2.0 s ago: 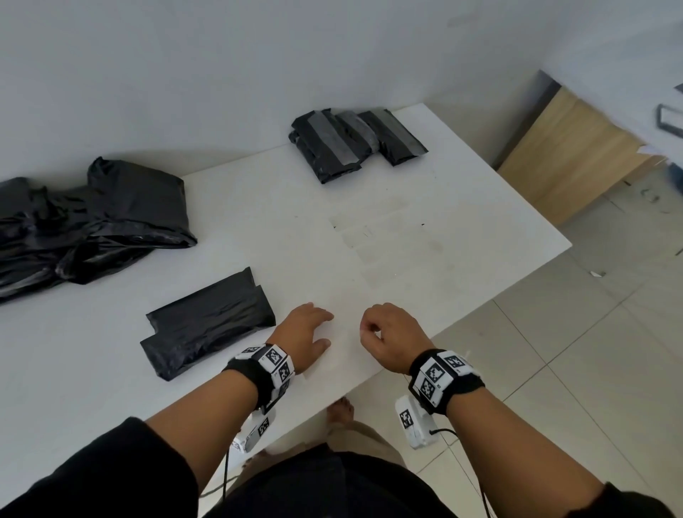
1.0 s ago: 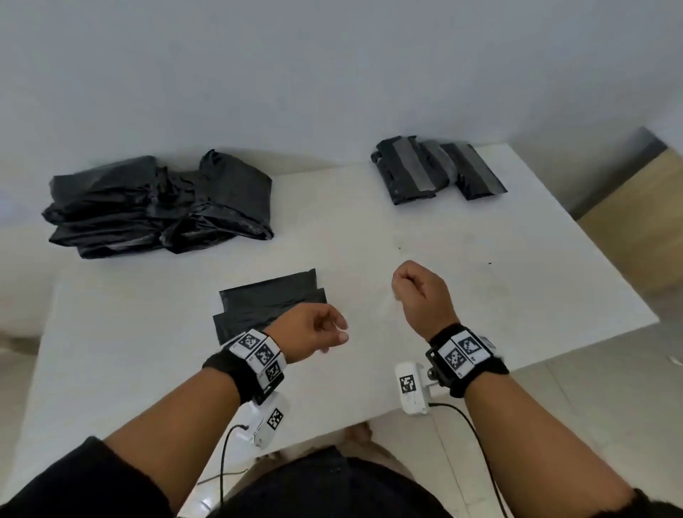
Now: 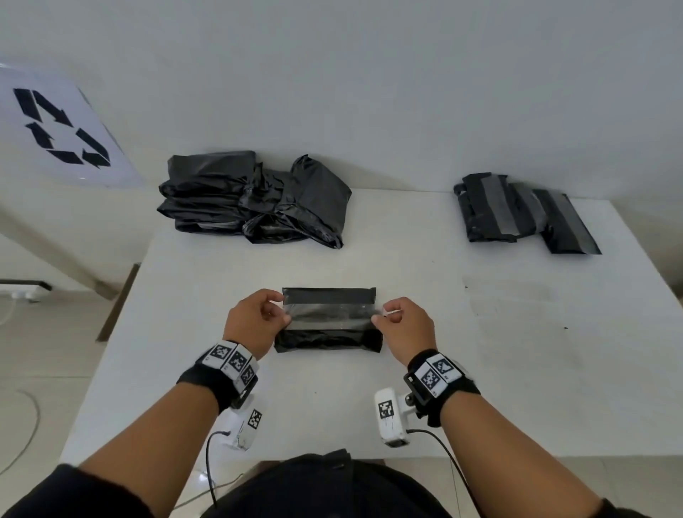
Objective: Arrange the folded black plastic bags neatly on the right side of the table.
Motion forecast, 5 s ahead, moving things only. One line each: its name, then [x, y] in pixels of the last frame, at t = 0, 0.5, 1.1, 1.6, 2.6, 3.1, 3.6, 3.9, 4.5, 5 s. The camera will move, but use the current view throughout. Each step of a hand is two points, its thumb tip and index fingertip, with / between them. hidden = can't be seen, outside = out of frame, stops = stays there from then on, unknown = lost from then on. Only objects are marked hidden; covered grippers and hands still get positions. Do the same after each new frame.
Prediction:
clear tape strip: [330, 316] [329, 315] [329, 316] [329, 306] [328, 302] [321, 300] [329, 303] [331, 303] [322, 305] [322, 304]
left hand: [288, 319]/[285, 305] [290, 316]/[286, 304] [289, 315]/[281, 313] [287, 300]/[280, 307] [285, 291]/[261, 296] [319, 328]/[313, 297] [319, 330]/[314, 297] [323, 330]/[314, 297] [311, 332]/[296, 300] [295, 331]/[283, 294]
right hand: [376, 315]/[384, 310] [373, 313]/[377, 313] [372, 313]/[376, 314] [376, 301]/[379, 309] [393, 297]/[392, 301] [329, 324]/[331, 313] [352, 323]/[354, 301] [358, 321]/[354, 297] [351, 327]/[351, 301] [348, 329]/[350, 309]

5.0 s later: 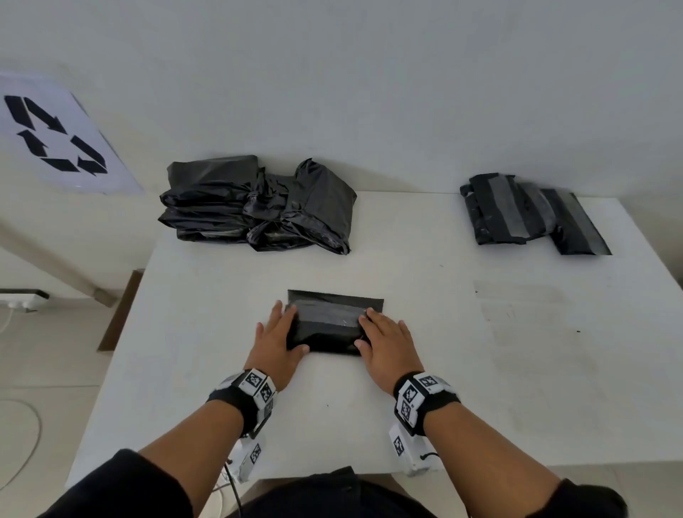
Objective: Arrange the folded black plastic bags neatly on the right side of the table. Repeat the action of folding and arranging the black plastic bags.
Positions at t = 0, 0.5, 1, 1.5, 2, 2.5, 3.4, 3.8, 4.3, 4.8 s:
folded black plastic bag: [332, 323] [331, 321] [405, 290] [431, 261] [446, 225] [453, 214] [448, 218] stops
clear tape strip: [332, 314] [337, 310] [413, 284] [436, 255] [450, 219] [458, 214] stops
black plastic bag: [322, 204] [322, 204] [322, 204] [322, 204] [322, 204] [322, 204] [335, 210] [354, 273] [345, 319] [341, 311]
left hand: [305, 343]/[291, 304] [282, 329]/[279, 306] [329, 317]/[330, 297] [377, 295]/[378, 277] [394, 287]/[385, 263] [391, 287]/[384, 270] [323, 201]/[319, 204] [325, 259]/[325, 262] [319, 307]/[306, 283] [312, 345]/[299, 333]
right hand: [359, 339]/[360, 318] [332, 367]/[351, 324] [391, 321]/[418, 304] [416, 283]/[430, 276] [425, 249]/[442, 229] [413, 244]/[423, 219] [379, 280]/[384, 259] [394, 298]/[403, 273] [351, 351]/[351, 319] [349, 349]/[349, 319]

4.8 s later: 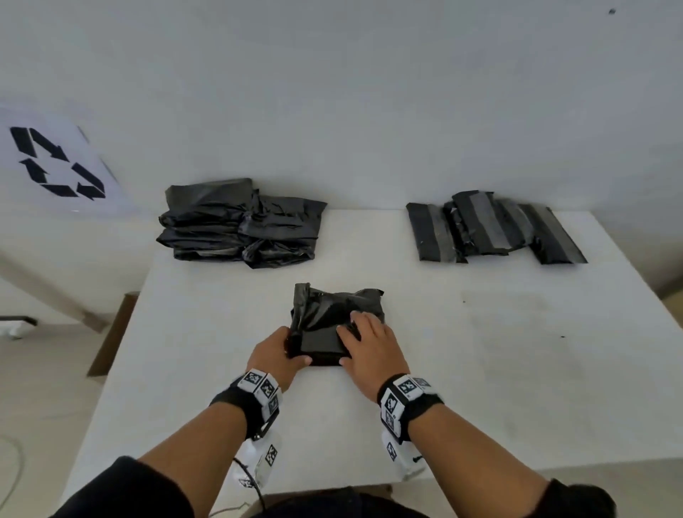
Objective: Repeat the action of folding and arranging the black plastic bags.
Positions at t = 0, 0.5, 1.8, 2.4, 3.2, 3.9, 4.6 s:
black plastic bag: [335, 324] [338, 322] [333, 325] [329, 326] [346, 313] [342, 335] [346, 330]
left hand: [308, 357]/[295, 346] [257, 346]/[267, 340] [296, 285]/[299, 287] [267, 275]/[268, 284] [311, 313]/[303, 324] [329, 343]/[326, 309] [343, 340]/[326, 299]
right hand: [344, 360]/[343, 330] [361, 360]/[350, 332] [338, 340]/[336, 320] [339, 341]/[336, 322] [334, 324]/[351, 304] [383, 309]/[398, 300] [391, 301]/[403, 301]

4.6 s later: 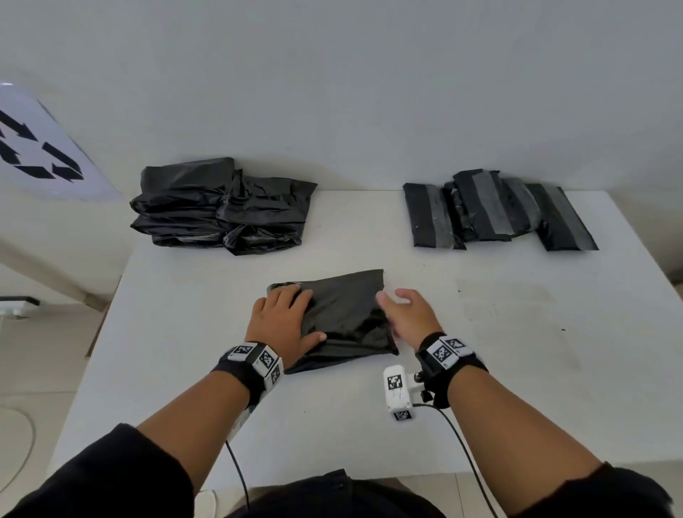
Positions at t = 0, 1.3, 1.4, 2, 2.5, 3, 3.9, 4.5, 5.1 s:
black plastic bag: [332, 320] [333, 319] [332, 319] [327, 316] [326, 321] [335, 325] [323, 319] [324, 307] [326, 315]
left hand: [325, 334]/[309, 290] [340, 364]/[335, 305] [338, 366]/[334, 306] [315, 365]/[324, 303] [322, 333]/[317, 310] [285, 339]/[316, 321] [299, 355]/[273, 314] [274, 352]/[286, 348] [274, 363]/[274, 355]
right hand: [377, 293]/[393, 292] [375, 336]/[381, 325] [381, 321]/[382, 325] [403, 321]/[403, 322] [401, 347]/[392, 346] [403, 334]/[390, 324] [334, 335]/[325, 313] [355, 348]/[374, 318] [347, 326]/[345, 304]

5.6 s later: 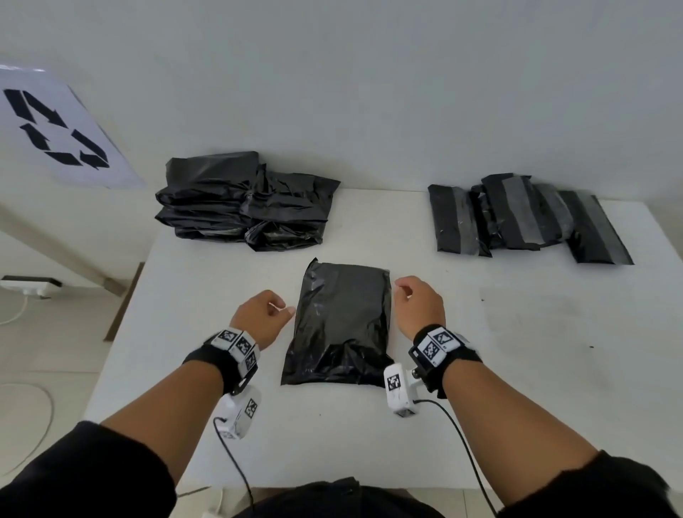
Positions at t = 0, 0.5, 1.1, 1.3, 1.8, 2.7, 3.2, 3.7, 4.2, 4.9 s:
black plastic bag: [340, 324] [343, 324] [354, 307] [356, 309] [354, 318] [355, 324] [355, 323] [355, 325] [356, 314] [357, 317]
left hand: [293, 307]/[281, 310] [312, 253]/[309, 270] [347, 287]/[344, 271] [351, 315]/[350, 288] [342, 353]/[339, 295] [303, 365]/[299, 355] [291, 369]/[309, 362] [303, 381]/[310, 371] [303, 341]/[304, 345] [339, 349]/[332, 349]
right hand: [401, 287]/[394, 286] [384, 271]/[393, 285] [379, 273]/[392, 264] [372, 308]/[383, 279] [377, 358]/[394, 309] [406, 370]/[407, 364] [414, 380]/[397, 367] [400, 381]/[391, 381] [409, 352]/[396, 347] [394, 362]/[400, 336]

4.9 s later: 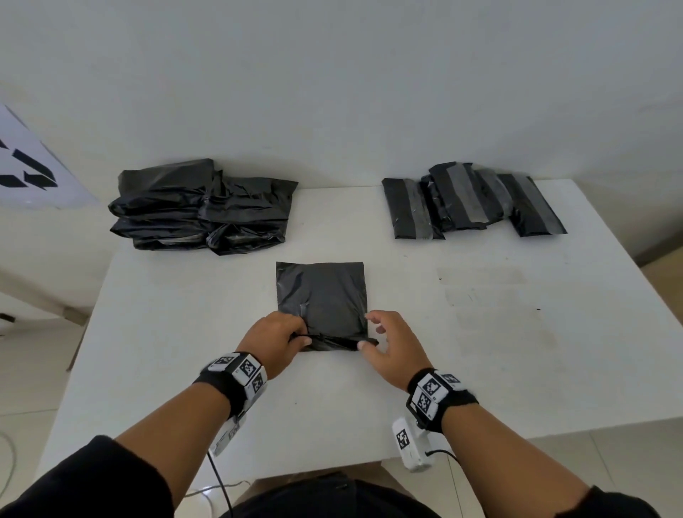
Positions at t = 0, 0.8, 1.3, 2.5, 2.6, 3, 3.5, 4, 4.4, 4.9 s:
left hand: [307, 338]/[301, 339] [309, 338]/[305, 338] [312, 336]/[310, 333] [301, 344]/[300, 340] [300, 347]/[295, 342] [295, 338]/[291, 338] [283, 334]/[280, 349] [279, 335]/[279, 347] [281, 336]/[275, 352] [326, 348]/[317, 328]
right hand: [361, 343]/[365, 319] [348, 325]/[348, 328] [353, 358]/[358, 331] [356, 329]/[356, 332] [360, 327]/[358, 332] [369, 323]/[363, 330] [374, 327]/[370, 333] [369, 335]/[371, 340] [372, 324]/[375, 336] [367, 325]/[374, 339]

